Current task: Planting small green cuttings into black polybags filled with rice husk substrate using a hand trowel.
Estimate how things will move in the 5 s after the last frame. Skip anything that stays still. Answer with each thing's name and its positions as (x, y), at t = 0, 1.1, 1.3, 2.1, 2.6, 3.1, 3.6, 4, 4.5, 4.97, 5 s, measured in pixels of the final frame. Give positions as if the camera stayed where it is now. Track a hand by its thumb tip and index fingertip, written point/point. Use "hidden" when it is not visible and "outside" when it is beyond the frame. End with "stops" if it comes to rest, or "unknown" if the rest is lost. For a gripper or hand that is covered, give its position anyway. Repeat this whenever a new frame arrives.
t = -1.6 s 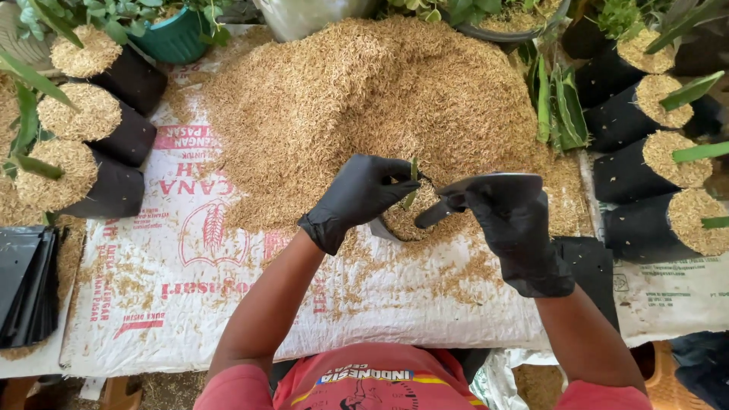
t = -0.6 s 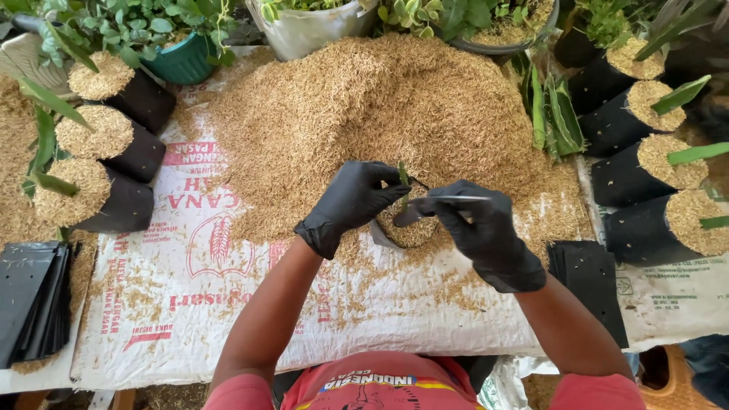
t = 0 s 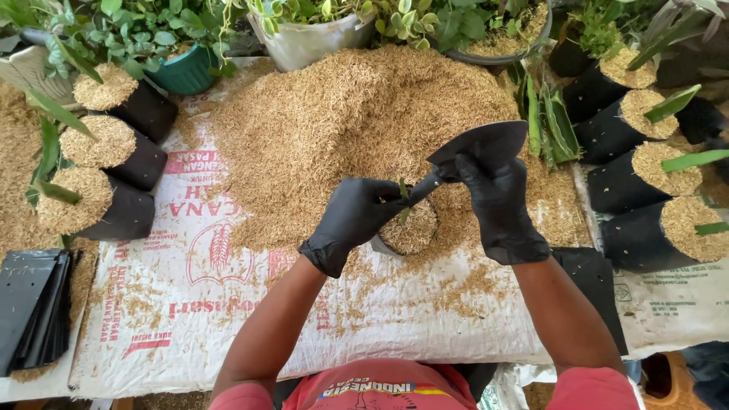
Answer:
black hand trowel: (465, 154) (436, 149) (458, 157) (449, 192) (438, 213) (413, 216) (403, 195) (528, 115) (433, 141) (443, 147) (448, 147)
left hand: (407, 206)/(406, 200) (417, 223)/(408, 183) (399, 264)/(376, 171) (408, 265)/(375, 198) stops
right hand: (466, 158)/(464, 153) (433, 151)/(436, 156) (453, 157)/(455, 162) (424, 193)/(424, 189) (429, 217)/(431, 214) (404, 211)/(402, 213) (394, 189)/(392, 188) (516, 113)/(517, 123) (429, 148)/(430, 144) (424, 149)/(425, 147) (423, 148)/(423, 146)

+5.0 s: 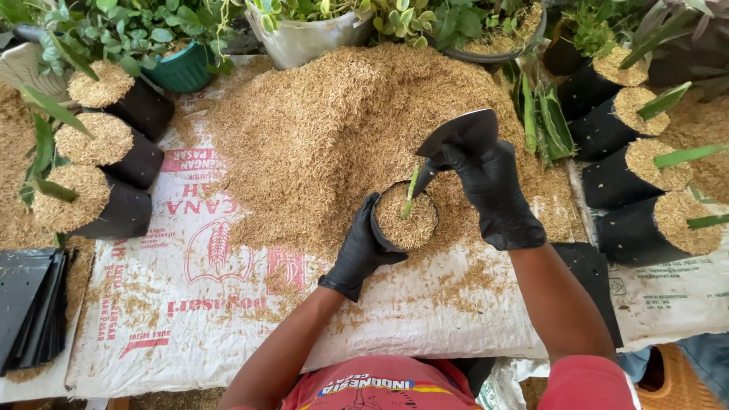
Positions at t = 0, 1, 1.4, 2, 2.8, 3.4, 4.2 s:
black hand trowel: (450, 142) (457, 250) (489, 241) (479, 221) (462, 161) (498, 221) (489, 241)
right hand: (425, 144)/(425, 141) (453, 249)/(483, 234) (496, 280)/(502, 263) (483, 235)/(488, 220) (473, 179)/(488, 173) (536, 237)/(539, 229) (526, 248)/(531, 234)

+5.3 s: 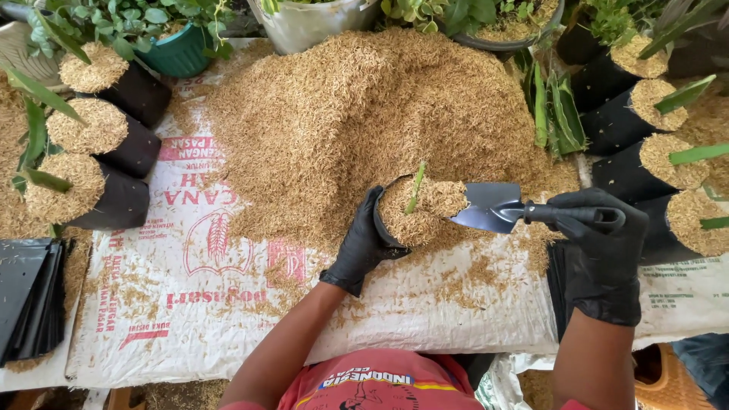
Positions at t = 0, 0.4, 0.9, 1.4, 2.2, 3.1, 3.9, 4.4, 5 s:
black hand trowel: (510, 210) (504, 232) (466, 234) (454, 239) (463, 219) (481, 208) (456, 236) (474, 229) (475, 217)
left hand: (410, 251)/(378, 189) (410, 252)/(378, 189) (409, 256)/(376, 185) (409, 261)/(377, 185) (425, 192)/(423, 182) (422, 197)/(421, 188) (419, 195)/(416, 187) (420, 198)/(416, 190) (417, 200)/(413, 183)
right hand: (555, 215)/(560, 199) (564, 232)/(553, 218) (505, 234)/(512, 230) (486, 238)/(492, 237) (499, 230)/(496, 229) (524, 221)/(521, 218) (499, 238)/(493, 236) (519, 228)/(512, 229) (523, 229)/(517, 225)

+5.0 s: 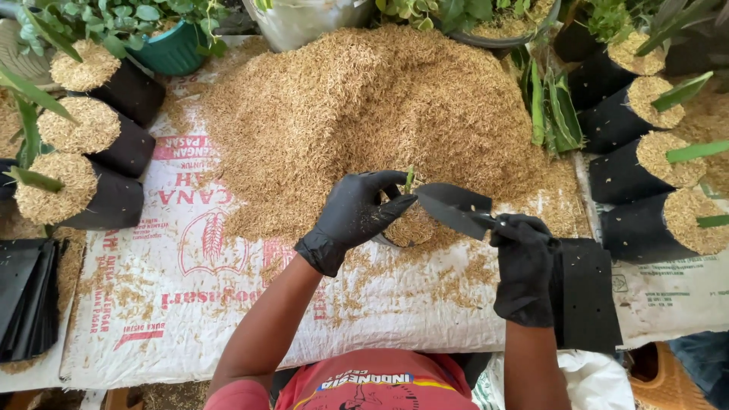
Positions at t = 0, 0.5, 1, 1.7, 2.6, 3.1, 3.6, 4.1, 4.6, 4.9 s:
black hand trowel: (472, 215) (482, 238) (491, 212) (480, 191) (475, 215) (454, 262) (465, 232) (442, 258) (466, 233) (467, 231)
black polybag with husk and green cutting: (409, 218) (409, 218) (404, 213) (405, 214) (405, 214) (407, 219) (394, 219) stops
left hand: (413, 199)/(409, 182) (375, 207)/(369, 189) (403, 260)/(370, 191) (406, 257)/(372, 186) (405, 266)/(373, 188) (361, 217)/(387, 183) (353, 264)/(341, 215) (347, 210)/(381, 176) (379, 268)/(356, 209) (390, 254)/(349, 199)
right hand: (519, 227)/(513, 223) (521, 237)/(507, 245) (530, 223)/(530, 223) (526, 197)/(522, 197) (521, 221)/(518, 217) (492, 266)/(481, 266) (485, 232)/(489, 231) (476, 252)/(472, 258) (498, 232)/(495, 234) (497, 230)/(494, 234)

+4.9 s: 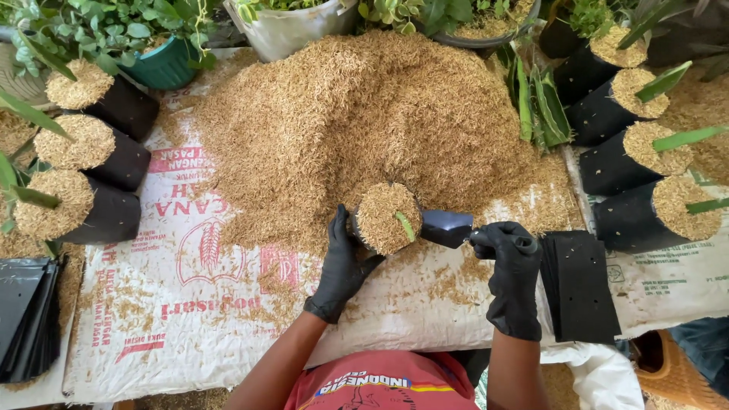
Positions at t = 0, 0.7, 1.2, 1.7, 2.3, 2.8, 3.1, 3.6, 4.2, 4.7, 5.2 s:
black hand trowel: (459, 230) (487, 240) (476, 206) (488, 216) (487, 205) (502, 200) (475, 199) (461, 209) (435, 233) (414, 236) (472, 188)
left hand: (384, 256)/(341, 204) (399, 248)/(355, 194) (402, 251)/(352, 195) (405, 247)/(354, 194) (403, 248)/(354, 196) (385, 243)/(345, 190) (411, 222)/(419, 185) (405, 197)/(407, 189) (406, 196)/(405, 189) (402, 211)/(401, 194) (403, 267)/(361, 182)
right hand: (488, 227)/(486, 231) (525, 234)/(522, 236) (498, 211)/(502, 213) (537, 218)/(533, 218) (528, 192)/(526, 192) (541, 196)/(546, 195) (514, 203)/(516, 202) (501, 216)/(501, 215) (479, 235)/(476, 234) (449, 240)/(447, 240) (518, 172)/(509, 167)

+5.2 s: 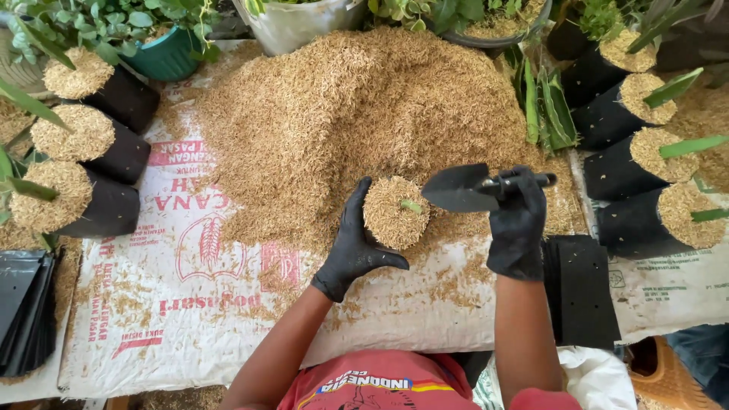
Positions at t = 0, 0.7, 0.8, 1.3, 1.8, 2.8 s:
black hand trowel: (478, 188) (431, 173) (442, 170) (475, 252) (410, 267) (489, 217)
left hand: (407, 267)/(367, 179) (405, 260)/(360, 176) (403, 259)/(359, 173) (427, 234)/(438, 211) (415, 220)/(428, 205) (399, 264)/(362, 185)
right hand: (526, 173)/(517, 168) (469, 153)/(476, 147) (484, 158)/(488, 152) (518, 254)/(520, 257) (452, 299)/(443, 304) (508, 269)/(502, 263)

